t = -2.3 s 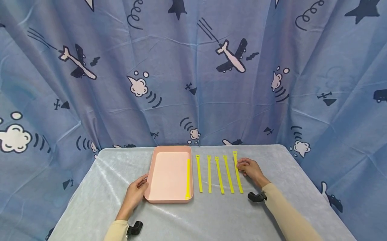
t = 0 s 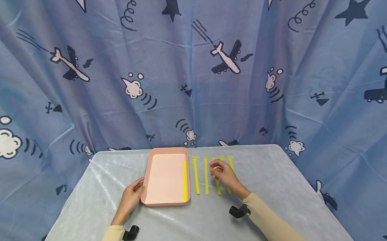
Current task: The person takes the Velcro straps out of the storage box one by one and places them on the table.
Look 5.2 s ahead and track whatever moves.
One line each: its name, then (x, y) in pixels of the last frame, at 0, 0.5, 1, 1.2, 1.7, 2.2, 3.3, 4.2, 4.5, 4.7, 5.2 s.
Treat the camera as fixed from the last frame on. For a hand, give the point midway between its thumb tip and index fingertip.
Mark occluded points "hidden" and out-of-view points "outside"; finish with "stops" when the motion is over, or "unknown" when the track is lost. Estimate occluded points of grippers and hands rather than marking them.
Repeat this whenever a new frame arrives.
right hand: (216, 167) (207, 169) (199, 168) (197, 168) (184, 173) (180, 179) (187, 183) (185, 183) (184, 185) stops

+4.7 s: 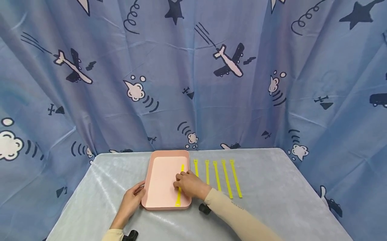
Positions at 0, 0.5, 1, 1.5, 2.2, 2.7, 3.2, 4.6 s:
yellow Velcro strap: (180, 185) (180, 186) (180, 187) (175, 192) (172, 185) (178, 185) (182, 179) (213, 176)
right hand: (185, 188) (183, 190) (182, 190) (181, 189) (179, 184) (180, 176) (188, 166) (219, 165)

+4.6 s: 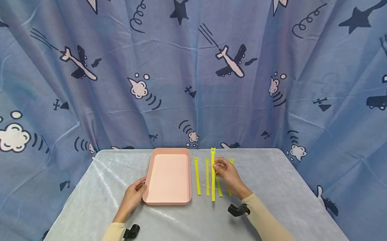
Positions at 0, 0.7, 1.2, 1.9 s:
yellow Velcro strap: (213, 174) (228, 171) (236, 172) (244, 174)
right hand: (219, 163) (236, 161) (243, 161) (249, 163)

